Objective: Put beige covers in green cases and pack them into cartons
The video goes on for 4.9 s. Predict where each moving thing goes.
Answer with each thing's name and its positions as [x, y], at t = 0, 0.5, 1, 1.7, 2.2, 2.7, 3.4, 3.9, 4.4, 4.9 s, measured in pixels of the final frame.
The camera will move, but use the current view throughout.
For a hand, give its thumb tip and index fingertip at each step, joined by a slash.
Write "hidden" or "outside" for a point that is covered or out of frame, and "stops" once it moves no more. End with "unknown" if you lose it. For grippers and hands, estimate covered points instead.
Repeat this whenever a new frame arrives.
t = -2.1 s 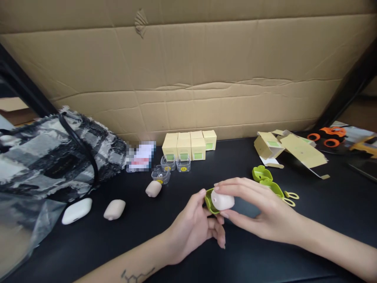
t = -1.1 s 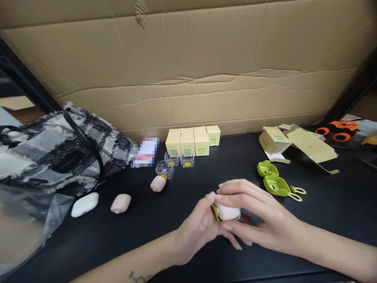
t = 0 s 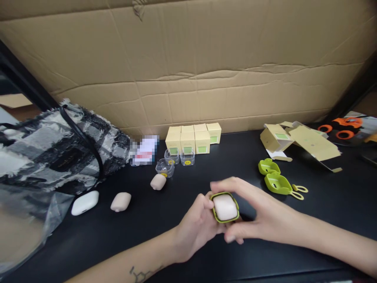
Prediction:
beige egg-shaped cover: [225, 207] [248, 174] [241, 168] hidden hidden hidden hidden hidden hidden hidden
green case lid: [225, 208] [254, 176] [266, 168] [231, 194] [230, 197] [226, 191] [218, 172] [222, 177] stops
clear case base with smiley sticker: [187, 159] [202, 170] [218, 182] [227, 207] [227, 209] [227, 200] [218, 180] hidden hidden hidden
pale yellow carton: [276, 139] [276, 139] [276, 139] [276, 139] [276, 139] [276, 139] [273, 141] [242, 171] [221, 191] [221, 186]
left hand: [217, 202]/[232, 203] [202, 171]/[205, 163] [216, 191]/[219, 191] [233, 212]/[218, 187] [233, 212]/[219, 186] [225, 203]/[224, 182] [219, 185]/[209, 159] [218, 187]/[204, 156] [234, 243]/[200, 155] [225, 212]/[211, 160]
right hand: [225, 231]/[214, 195] [239, 191]/[244, 167] [243, 182]/[245, 158] [230, 205]/[216, 181] [232, 208]/[219, 188] [242, 169]/[236, 147] [270, 140]/[273, 135] [258, 180]/[258, 160] [255, 264]/[228, 197] [251, 215]/[231, 214]

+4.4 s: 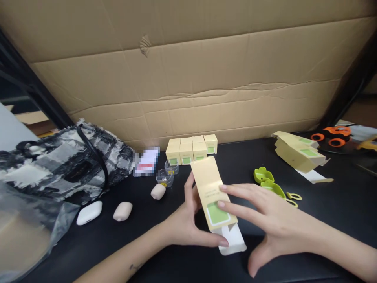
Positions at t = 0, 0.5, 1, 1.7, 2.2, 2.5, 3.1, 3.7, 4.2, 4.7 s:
green case lid: [211, 184] [211, 184] [211, 184] [211, 184] [211, 184] [211, 184] [211, 184] [214, 180] [221, 197] [222, 211]
clear case base with smiley sticker: hidden hidden hidden hidden hidden hidden [212, 187] [214, 187] [216, 202] hidden
pale yellow carton: [214, 199] [214, 194] [215, 193] [217, 195] [220, 196] [219, 201] [235, 225] [241, 225] [233, 215] [234, 221]
left hand: [226, 249]/[195, 166] [217, 217]/[204, 169] [213, 204]/[205, 170] [222, 213]/[210, 177] [224, 219]/[212, 179] [229, 228]/[210, 180] [232, 256]/[222, 215] [234, 253]/[219, 221] [226, 235]/[213, 211] [227, 237]/[217, 199]
right hand: [248, 271]/[219, 204] [242, 222]/[222, 219] [239, 220]/[229, 221] [244, 225]/[237, 224] [242, 220]/[237, 217] [243, 225]/[238, 224] [224, 171]/[221, 166] [218, 175]/[223, 177] [236, 197]/[235, 198] [230, 205]/[231, 211]

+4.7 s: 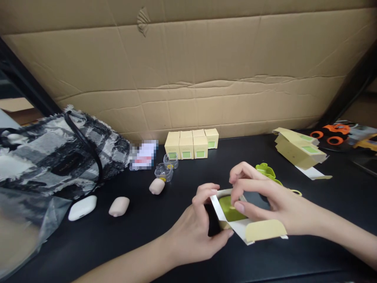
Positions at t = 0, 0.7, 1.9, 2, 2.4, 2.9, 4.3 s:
pale yellow carton: [239, 218] [235, 209] [235, 210] [235, 209] [229, 194] [215, 146] [215, 145]
green case lid: [265, 171] [265, 171] [265, 171] [265, 171] [265, 171] [265, 171] [273, 165]
left hand: [230, 233]/[222, 195] [229, 232]/[231, 200] [227, 228]/[227, 193] [227, 229]/[227, 196] [226, 225]/[208, 180] [224, 225]/[211, 185] [219, 209]/[213, 186]
right hand: [236, 202]/[237, 207] [242, 197]/[236, 194] [226, 186]/[221, 190] [226, 187]/[222, 190] [236, 199]/[228, 182] [215, 145]/[213, 139] [266, 162]/[253, 160]

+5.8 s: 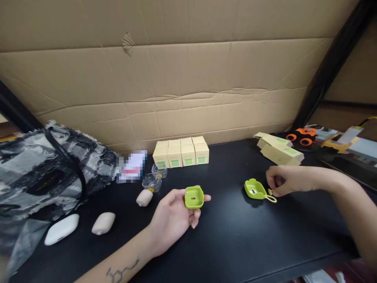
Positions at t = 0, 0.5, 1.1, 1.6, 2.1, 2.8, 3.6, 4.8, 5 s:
green case lid: [194, 197] [194, 200] [191, 205] [194, 207] [201, 200] [205, 198] [207, 210] [195, 226] [193, 230]
pale yellow hanging loop: [271, 191] [222, 181] hidden hidden [209, 195] [209, 196] [209, 213] [203, 216] [201, 218]
left hand: [188, 191]/[201, 192] [198, 193]/[206, 195] [201, 197]/[208, 205] [206, 201]/[214, 205] [204, 200]/[210, 197] [201, 198]/[208, 199] [203, 219]/[196, 222] [205, 218]/[214, 209] [202, 215]/[213, 207]
right hand: [274, 194]/[274, 191] [222, 183]/[224, 181] [207, 201]/[210, 207] [209, 203]/[211, 210] [211, 196]/[209, 192] [210, 205]/[207, 196] [218, 226]/[215, 200] [145, 205]/[136, 202] [141, 212]/[138, 202]

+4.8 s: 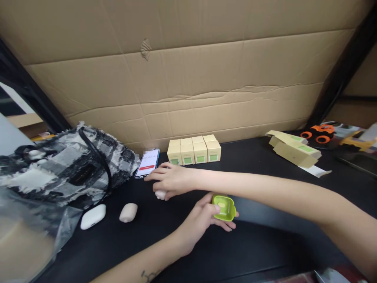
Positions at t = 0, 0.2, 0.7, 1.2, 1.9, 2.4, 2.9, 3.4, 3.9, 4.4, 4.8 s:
green case lid: [224, 208] [222, 209] [214, 203] [214, 207] [217, 215] [216, 211] [218, 215] [221, 218] [221, 218] [226, 214] [227, 204]
beige egg-shaped cover: [160, 193] [159, 193] [223, 197] [220, 202] [225, 210] [225, 209] [226, 210] [229, 215] [229, 214] [226, 212] [227, 203]
left hand: [223, 208]/[230, 201] [220, 205]/[229, 199] [211, 196]/[223, 197] [212, 199]/[223, 205] [216, 208]/[221, 214] [214, 204]/[223, 208] [215, 206]/[223, 215] [219, 211]/[223, 212] [219, 214]/[222, 214] [218, 209]/[224, 213] [205, 183]/[222, 192]
right hand: [163, 197]/[155, 194] [162, 202]/[159, 193] [225, 209]/[217, 192] [223, 211]/[211, 197] [220, 223]/[214, 205] [222, 225]/[215, 202] [223, 225]/[215, 203] [224, 219]/[218, 213] [225, 222]/[219, 214] [224, 228]/[216, 210] [228, 218]/[221, 192]

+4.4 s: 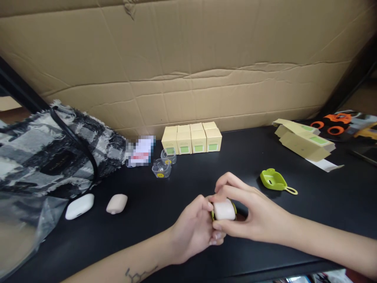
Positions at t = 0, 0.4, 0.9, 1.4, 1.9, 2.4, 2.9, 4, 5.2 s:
green case lid: [223, 211] [226, 203] [249, 165] [228, 180] [222, 192] [220, 197] [219, 198] [210, 192] [220, 178]
pale yellow hanging loop: hidden hidden hidden [235, 171] [225, 185] [220, 190] [220, 192] [210, 189] [220, 173]
beige egg-shaped cover: [224, 210] [225, 201] [235, 168] [219, 188] hidden hidden hidden hidden hidden
clear case base with smiley sticker: [161, 169] [161, 169] [163, 173] [219, 202] [218, 204] [219, 208] [220, 209] [211, 203] [220, 189]
clear case base with smiley sticker: [168, 157] [168, 157] [168, 157] [168, 157] [168, 157] [168, 157] [168, 157] [173, 168] [175, 167]
left hand: [214, 207]/[221, 210] [200, 176]/[220, 186] [163, 178]/[164, 181] [221, 215]/[216, 185] [221, 214]/[208, 185] [218, 213]/[207, 184] [217, 212]/[217, 190] [178, 168]/[177, 158] [183, 177]/[184, 160]
right hand: [220, 227]/[212, 207] [226, 218]/[219, 188] [237, 178]/[236, 154] [224, 193]/[218, 165] [219, 207]/[212, 181] [219, 214]/[215, 195] [229, 175]/[222, 160] [215, 206]/[204, 178] [289, 130]/[295, 127]

